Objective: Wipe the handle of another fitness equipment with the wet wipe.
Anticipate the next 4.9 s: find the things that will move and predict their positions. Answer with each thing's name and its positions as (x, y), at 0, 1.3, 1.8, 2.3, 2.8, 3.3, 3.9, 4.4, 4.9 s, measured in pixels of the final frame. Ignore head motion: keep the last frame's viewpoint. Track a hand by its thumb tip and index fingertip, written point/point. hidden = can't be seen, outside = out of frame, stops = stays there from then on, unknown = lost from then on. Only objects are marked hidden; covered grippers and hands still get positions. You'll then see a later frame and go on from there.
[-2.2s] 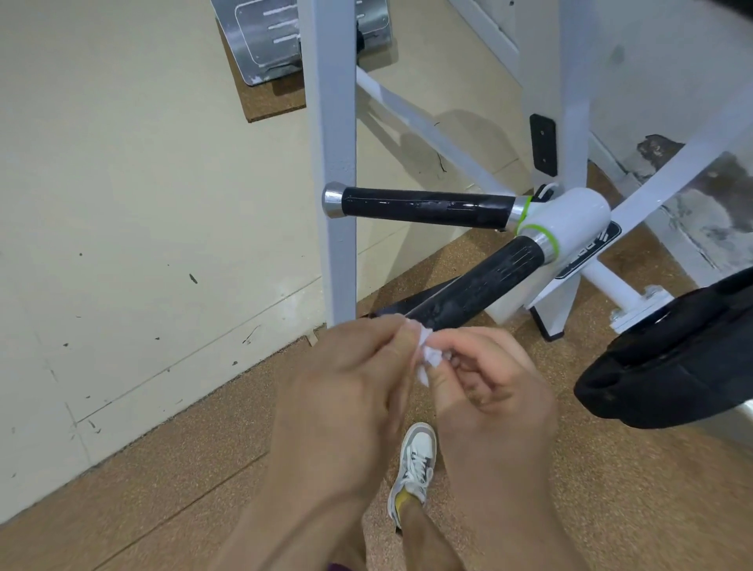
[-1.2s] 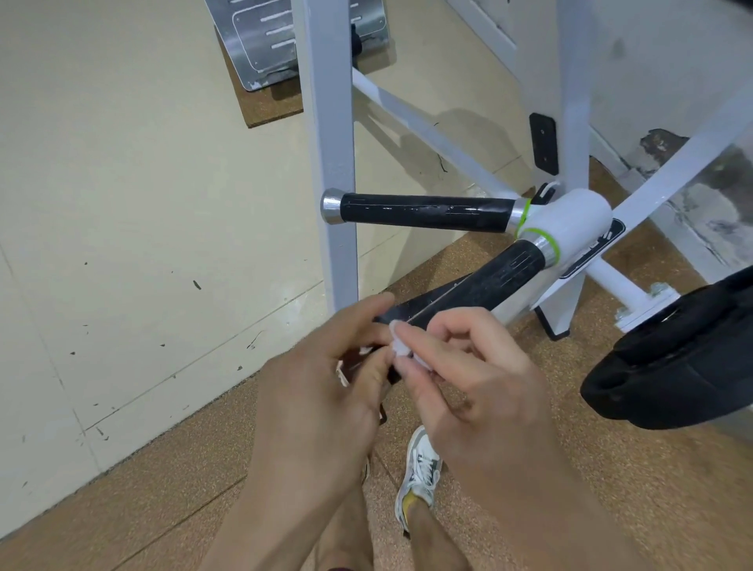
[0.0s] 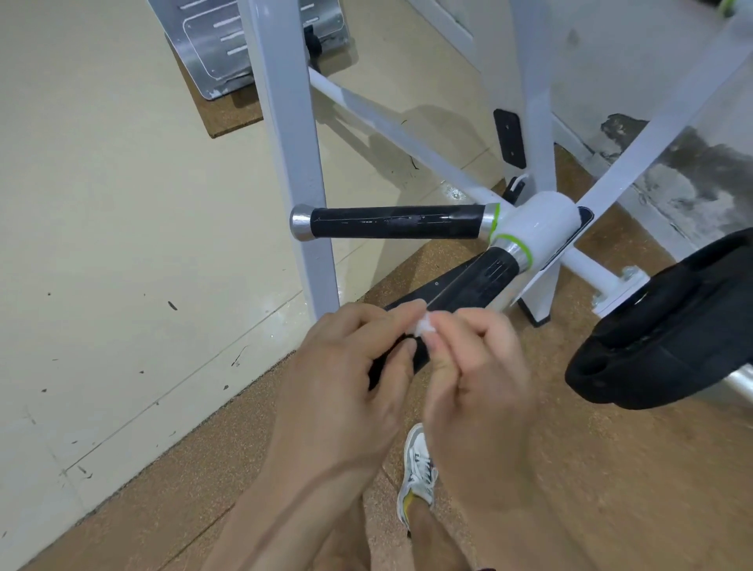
white wet wipe: (424, 325) (488, 281) (505, 277) (508, 276) (523, 266) (521, 251) (486, 226) (499, 230) (472, 249)
left hand: (407, 344)/(430, 301) (474, 305)/(501, 269) (517, 275)/(511, 269) (506, 261)/(503, 262) (519, 235)/(523, 240) (532, 254)/(518, 250) (500, 230)/(491, 239) (512, 227)/(501, 232) (492, 242)/(485, 244)
right hand: (444, 325)/(434, 312) (495, 295)/(490, 277) (516, 280)/(514, 262) (507, 276)/(500, 275) (519, 269)/(525, 263) (534, 283)/(531, 258) (505, 309)/(517, 256) (498, 315)/(514, 258) (504, 298)/(508, 234)

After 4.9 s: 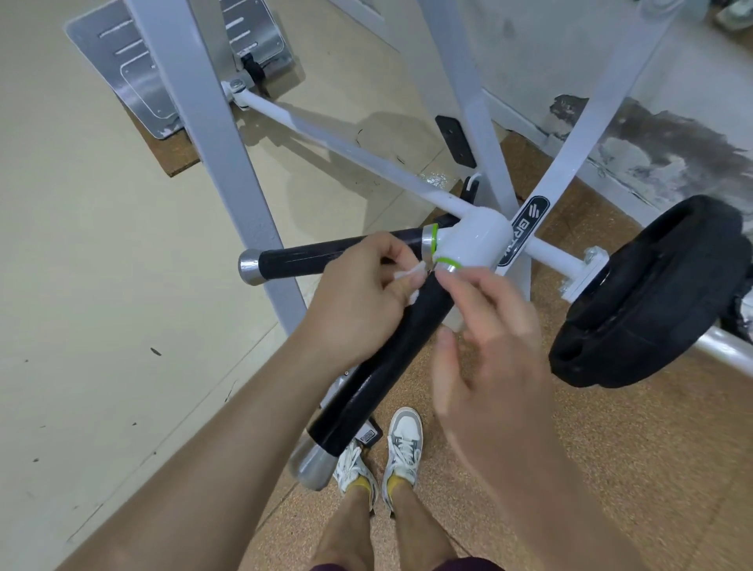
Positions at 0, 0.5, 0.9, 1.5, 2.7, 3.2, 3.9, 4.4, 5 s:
white wet wipe: (411, 277) (429, 276) (399, 294) (372, 325) (317, 401) (361, 494) (355, 459) (367, 437) (400, 392)
left hand: (429, 268)/(422, 270) (427, 278)/(432, 271) (419, 301)/(423, 277) (385, 328)/(385, 325) (317, 400)/(326, 410) (321, 495)/(357, 457) (319, 443)/(353, 417) (328, 430)/(376, 393) (372, 416)/(396, 367)
right hand: (442, 326)/(436, 264) (449, 314)/(428, 273) (436, 357)/(432, 299) (423, 370)/(411, 312) (349, 451)/(373, 382) (362, 507)/(366, 460) (372, 472)/(347, 442) (353, 435)/(373, 417) (391, 394)/(410, 388)

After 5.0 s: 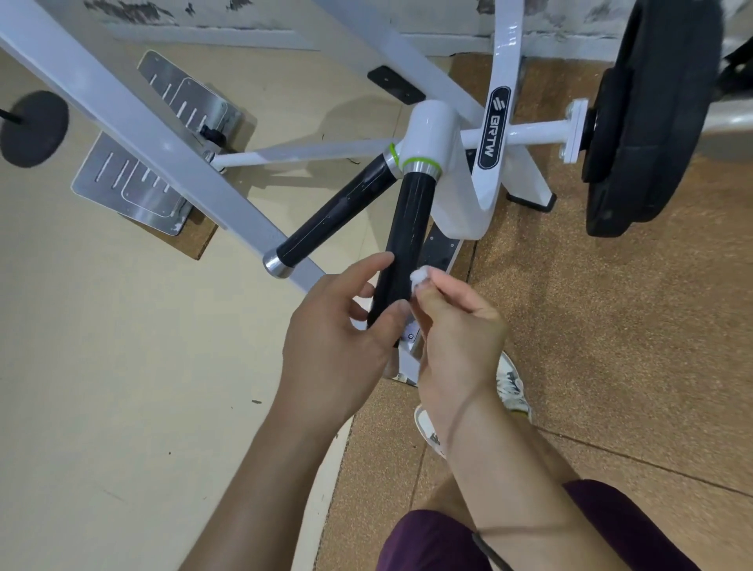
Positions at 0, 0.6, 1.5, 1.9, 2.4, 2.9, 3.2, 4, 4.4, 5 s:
white wet wipe: (419, 279) (421, 263) (436, 206) (440, 189) (416, 161) (401, 158) (409, 169) (388, 195) (350, 220) (283, 215)
left hand: (400, 299)/(399, 253) (398, 278)/(400, 245) (413, 232)/(410, 188) (412, 232)/(410, 188) (414, 223)/(422, 166) (396, 161)/(423, 138) (425, 159)/(418, 154) (389, 172)/(395, 220) (352, 220)/(359, 202) (279, 257)/(271, 238)
right hand: (415, 286)/(422, 269) (415, 274)/(422, 260) (436, 213)/(433, 205) (438, 202)/(438, 190) (429, 160)/(424, 160) (404, 167)/(387, 140) (440, 182)/(435, 148) (439, 194)/(418, 183) (395, 187)/(377, 170) (283, 200)/(273, 177)

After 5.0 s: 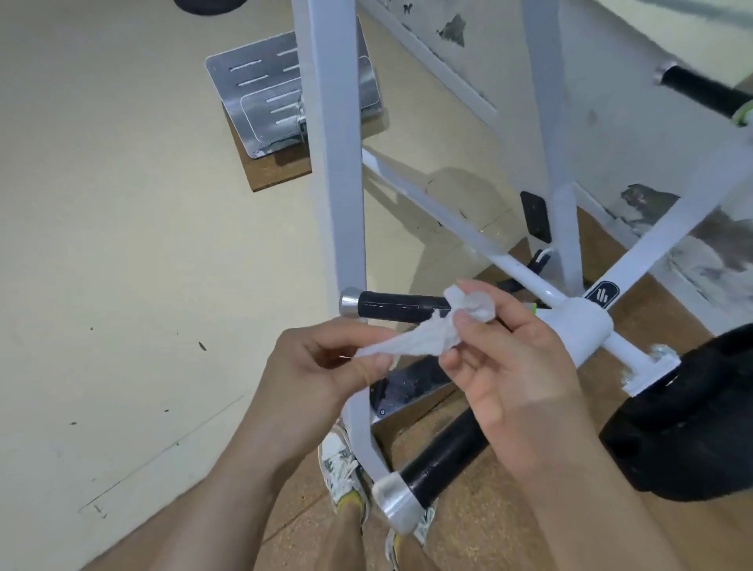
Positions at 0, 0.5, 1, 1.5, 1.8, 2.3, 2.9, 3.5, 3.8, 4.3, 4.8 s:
white wet wipe: (433, 330) (348, 338) (382, 308) (359, 298) (357, 297) (366, 289) (360, 303) (392, 308) (385, 307) (336, 310) (377, 304)
left hand: (400, 361)/(410, 346) (347, 306)/(334, 311) (379, 318)/(366, 304) (361, 306)/(362, 300) (356, 330)/(370, 294) (330, 336)/(337, 290) (340, 323)/(350, 282) (345, 328)/(351, 289) (345, 314)/(349, 284) (331, 312)/(332, 283) (344, 308)/(355, 273)
right hand: (444, 318)/(445, 284) (370, 314)/(369, 344) (387, 289)/(385, 280) (375, 284)/(361, 286) (344, 313)/(350, 304) (366, 279)/(368, 289) (375, 299)/(371, 307) (411, 314)/(399, 313) (404, 312)/(391, 313) (360, 323)/(346, 316) (393, 304)/(384, 310)

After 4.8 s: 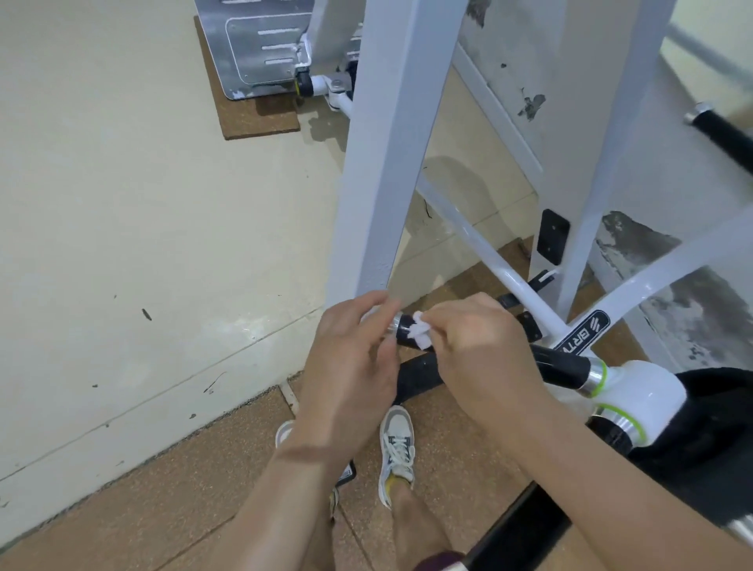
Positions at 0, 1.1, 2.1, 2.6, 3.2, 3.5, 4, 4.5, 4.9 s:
white wet wipe: (420, 331) (472, 338) (543, 357) (540, 348) (617, 372) (587, 360) (593, 350) (599, 340) (578, 359)
left hand: (387, 335)/(407, 296) (470, 329)/(463, 328) (549, 369)/(544, 352) (544, 346)/(536, 341) (600, 374)/(604, 371) (582, 363)/(565, 362) (593, 342)/(560, 351) (620, 345)/(617, 324) (579, 389)/(581, 394)
right hand: (441, 334)/(428, 339) (539, 371)/(533, 351) (573, 373)/(585, 351) (587, 370)/(592, 349) (601, 373)/(598, 340) (589, 364)/(598, 367) (616, 350)/(605, 351) (600, 349)/(583, 332) (610, 336)/(587, 340)

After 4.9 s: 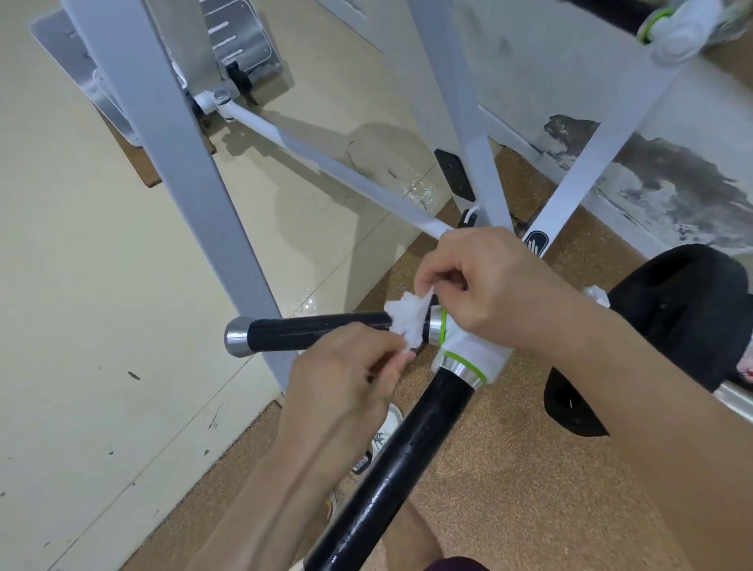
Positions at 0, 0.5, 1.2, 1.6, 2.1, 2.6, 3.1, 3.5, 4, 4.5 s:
white wet wipe: (408, 316) (421, 317) (429, 325) (416, 326) (378, 349) (381, 367) (396, 363) (372, 336) (377, 312) (337, 324)
left hand: (412, 347)/(414, 353) (420, 336)/(403, 307) (403, 326)/(415, 304) (402, 341)/(404, 342) (365, 350)/(365, 359) (277, 404)/(298, 408) (300, 424)/(334, 398) (375, 406)/(381, 373) (394, 360)/(381, 314) (321, 330)/(286, 319)
right hand: (439, 281)/(417, 292) (414, 296)/(405, 279) (417, 316)/(397, 273) (401, 337)/(390, 315) (381, 354)/(375, 347) (421, 374)/(393, 378) (412, 349)/(401, 366) (366, 337)/(367, 346) (382, 319)/(377, 320) (329, 321)/(326, 320)

